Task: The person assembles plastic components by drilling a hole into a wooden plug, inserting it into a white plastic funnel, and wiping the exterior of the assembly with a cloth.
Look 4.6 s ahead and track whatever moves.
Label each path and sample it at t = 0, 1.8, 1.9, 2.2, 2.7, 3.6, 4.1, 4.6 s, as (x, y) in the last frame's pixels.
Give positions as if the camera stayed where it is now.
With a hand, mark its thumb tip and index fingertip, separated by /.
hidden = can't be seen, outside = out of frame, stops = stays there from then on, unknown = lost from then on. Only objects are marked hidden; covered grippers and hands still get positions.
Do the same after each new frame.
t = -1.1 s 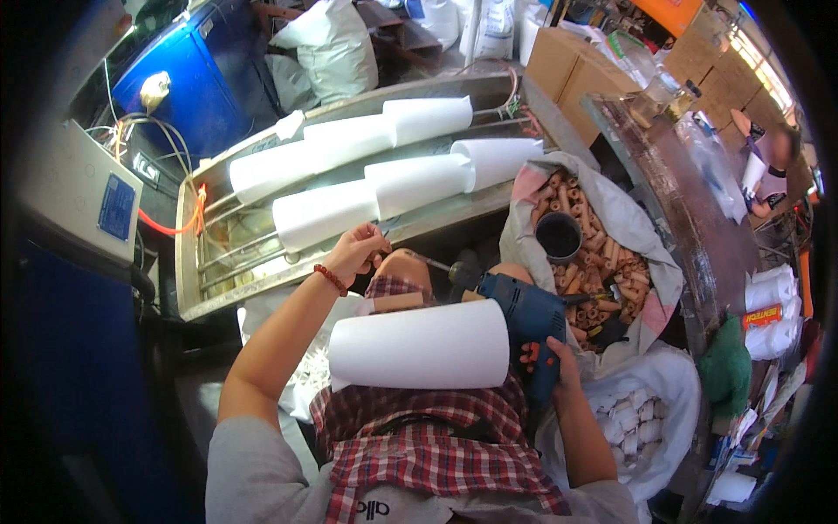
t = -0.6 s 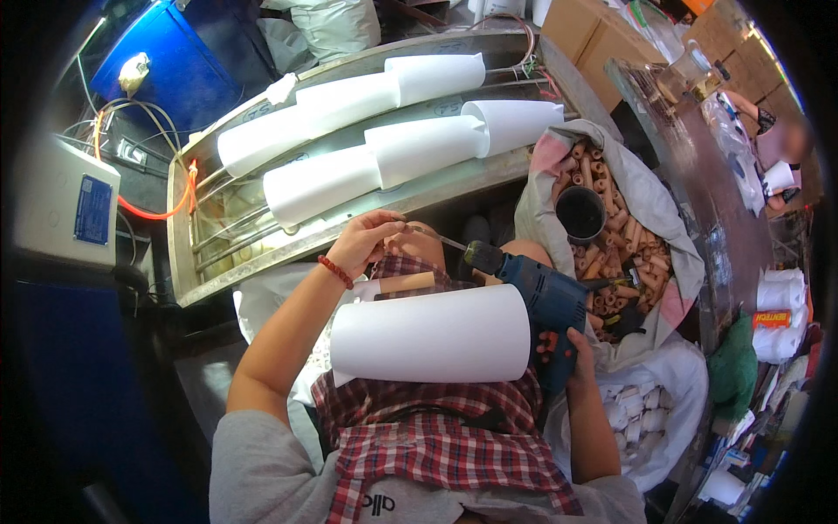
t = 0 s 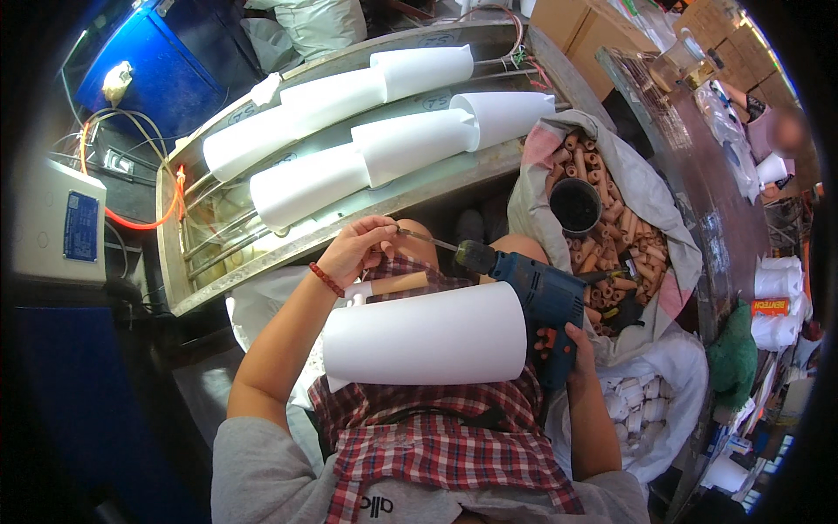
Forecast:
white plastic jug with wooden handle: (424, 335) (369, 343) (369, 343) (388, 349) (392, 348) (393, 350) (397, 354) (403, 358)
left hand: (390, 227)/(393, 228) (347, 280)/(347, 275) (348, 280)/(347, 275) (374, 282)/(371, 277) (377, 286)/(373, 276) (376, 289)/(368, 278) (379, 292)/(378, 280) (379, 306)/(374, 286)

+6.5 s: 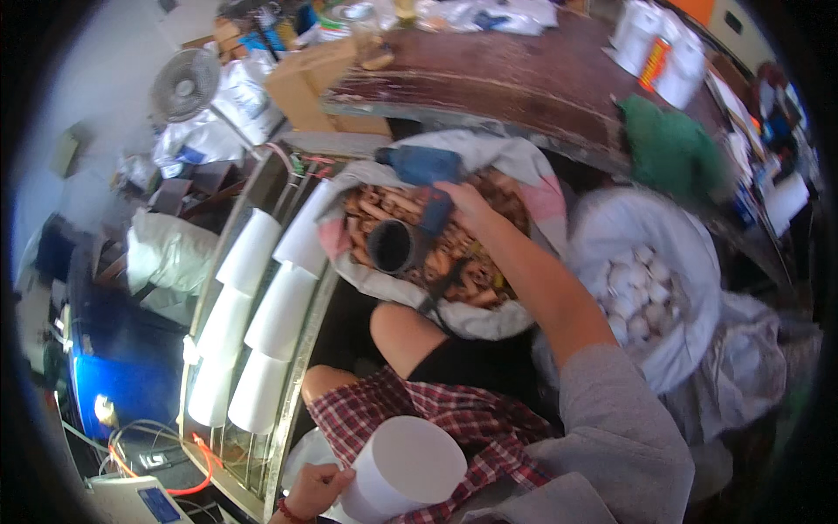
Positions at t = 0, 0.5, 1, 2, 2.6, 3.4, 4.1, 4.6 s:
blue electric drill: (427, 166) (427, 165) (446, 169) (445, 340) (436, 343) (426, 346) stops
white plastic jug with wooden handle: (401, 469) (386, 445) (365, 449) (365, 461) stops
left hand: (351, 472)/(337, 489) (340, 474)/(318, 440) (312, 460)/(306, 443) (325, 431)/(327, 425) (333, 425)/(333, 423) (337, 431)/(332, 428) (334, 430)/(328, 434) (334, 431)/(333, 428)
right hand: (434, 183)/(434, 186) (432, 175)/(428, 185) (464, 188)/(462, 191) (479, 343)/(467, 340) (470, 346)/(458, 343) (460, 350)/(444, 338) (456, 355)/(443, 294) (466, 350)/(450, 339)

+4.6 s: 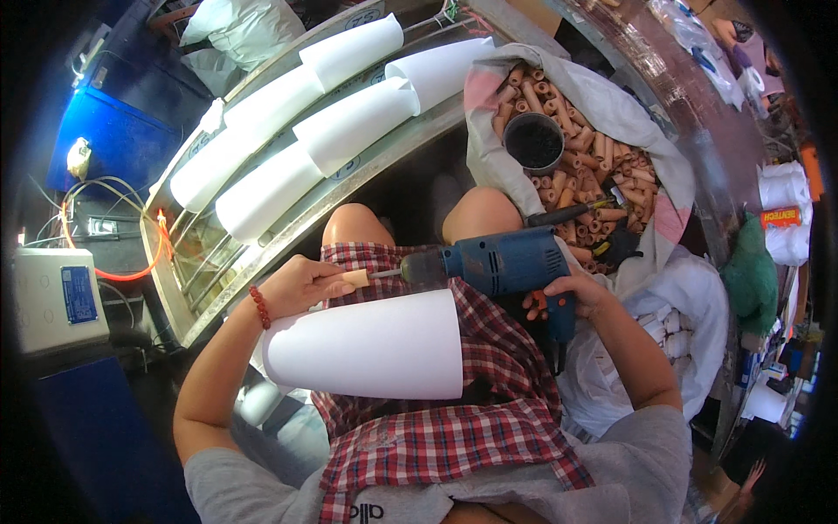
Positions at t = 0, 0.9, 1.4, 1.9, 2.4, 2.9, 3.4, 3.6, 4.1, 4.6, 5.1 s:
blue electric drill: (508, 263) (507, 261) (504, 263) (583, 236) (613, 92) (600, 107) stops
white plastic jug with wooden handle: (367, 345) (369, 349) (369, 351) (376, 339) (416, 357) (404, 346) (395, 273) (408, 262) (358, 142) (395, 170) (392, 190)
small white plastic lid: hidden hidden hidden hidden hidden hidden hidden hidden (670, 296) (512, 204) (514, 221)
left hand: (352, 289)/(345, 283) (349, 294)/(338, 289) (347, 302)/(340, 287) (324, 309)/(309, 301) (366, 335)/(351, 331) (360, 307)/(345, 309) (330, 264)/(324, 266) (340, 263)/(330, 268) (319, 192)/(332, 176) (371, 231)/(378, 200) (378, 240)/(384, 217)
right hand: (549, 291)/(527, 267) (547, 291)/(525, 271) (545, 290)/(523, 268) (618, 277)/(598, 250) (612, 107)/(598, 103) (638, 205)/(645, 189) (620, 319)/(643, 310) (617, 328)/(641, 318) (655, 303)/(682, 293) (482, 249)/(526, 160) (513, 273)/(520, 177)

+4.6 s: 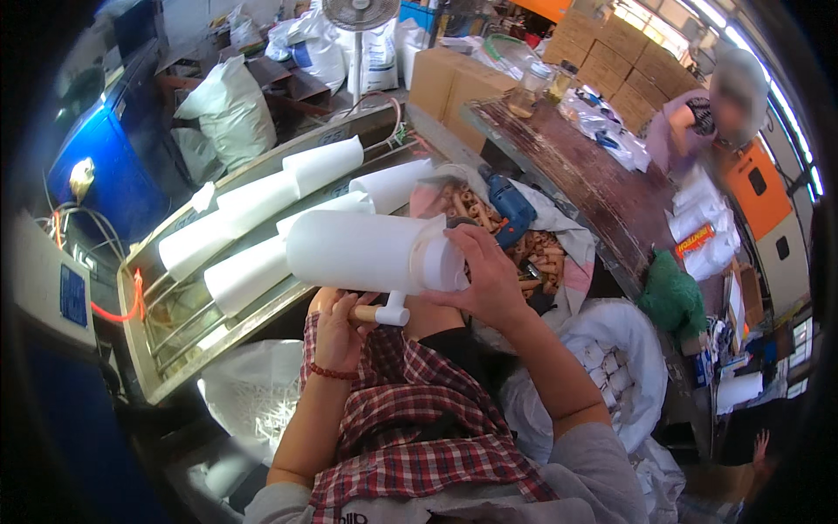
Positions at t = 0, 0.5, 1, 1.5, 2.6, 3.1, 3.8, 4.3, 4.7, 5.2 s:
white plastic jug with wooden handle: (369, 253) (347, 270) (343, 291) (323, 294) (347, 291) (350, 287) (343, 287) (384, 263) (640, 228) (650, 216)
small white plastic lid: (446, 263) (410, 284) (411, 304) (407, 293) (428, 306) (431, 294) (423, 295) (492, 273) (674, 211) (677, 193)
left hand: (352, 294)/(356, 275) (357, 300)/(360, 287) (354, 307)/(366, 303) (342, 303)/(355, 293) (350, 311)/(358, 293) (351, 313)/(359, 293) (348, 316)/(355, 295) (353, 302)/(348, 280) (441, 293)/(443, 275) (225, 319)/(222, 312)
right hand: (430, 296)/(453, 236) (452, 309)/(450, 246) (479, 292)/(445, 299) (456, 292)/(455, 233) (451, 305)/(448, 248) (447, 301)/(445, 238) (453, 289)/(455, 248) (434, 296)/(430, 310) (554, 250)/(539, 251) (645, 216)/(648, 223)

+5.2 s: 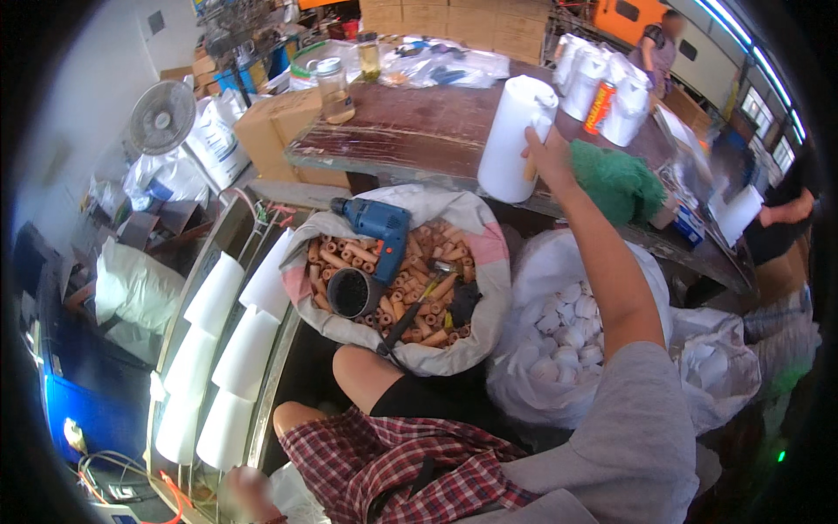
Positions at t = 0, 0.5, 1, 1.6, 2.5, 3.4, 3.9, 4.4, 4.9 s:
white plastic jug with wooden handle: (516, 140) (450, 77) stops
small white plastic lid: (533, 89) hidden hidden (452, 31) stops
white plastic jug: hidden hidden hidden hidden (318, 513) (214, 510) (223, 487) (213, 493) (213, 493)
left hand: (235, 472)/(230, 466) outside outside outside outside/(301, 519) outside (204, 514)/(215, 513) (171, 457)/(166, 466) (245, 274)/(244, 266)
right hand: (523, 131)/(534, 134) (424, 230)/(420, 213) (418, 347)/(408, 333) (363, 396)/(355, 383) outside/(296, 519) (316, 499)/(288, 490) (325, 469)/(309, 460) (308, 448)/(299, 442) (324, 482)/(310, 474)

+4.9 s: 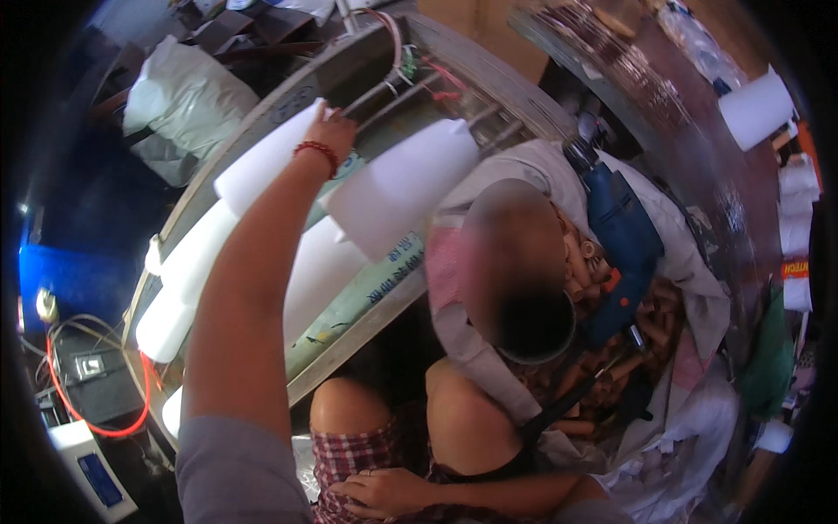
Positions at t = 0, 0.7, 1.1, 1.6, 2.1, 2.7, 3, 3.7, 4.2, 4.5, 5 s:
white plastic jug: (267, 160) (203, 217) (162, 205) (185, 327) (169, 481) (174, 495) outside outside (379, 519) outside outside
black and yellow cloth glove: (634, 398) (634, 398) (609, 405) (679, 361) (200, 443) (158, 476) (172, 478) (575, 426) (602, 401) stops
short wooden handle: hidden hidden hidden hidden hidden hidden hidden hidden (627, 278) (626, 326) (340, 521)
left hand: (342, 137)/(346, 124) (219, 162)/(195, 146) (111, 201)/(128, 198) (167, 325)/(183, 310) (184, 431)/(187, 421) (201, 451)/(174, 428) (201, 487)/(178, 452) (255, 511)/(254, 477) (291, 499)/(275, 471) (321, 508)/(263, 483) (350, 519)/(291, 490)
right hand: (346, 506)/(330, 486) (353, 485)/(337, 464) (599, 398)/(616, 372) (680, 366)/(681, 342) (189, 412)/(173, 388) (193, 474)/(163, 476) (228, 482)/(202, 485) (569, 461)/(585, 445) (608, 297)/(626, 278) (625, 338)/(645, 318) outside/(357, 514)

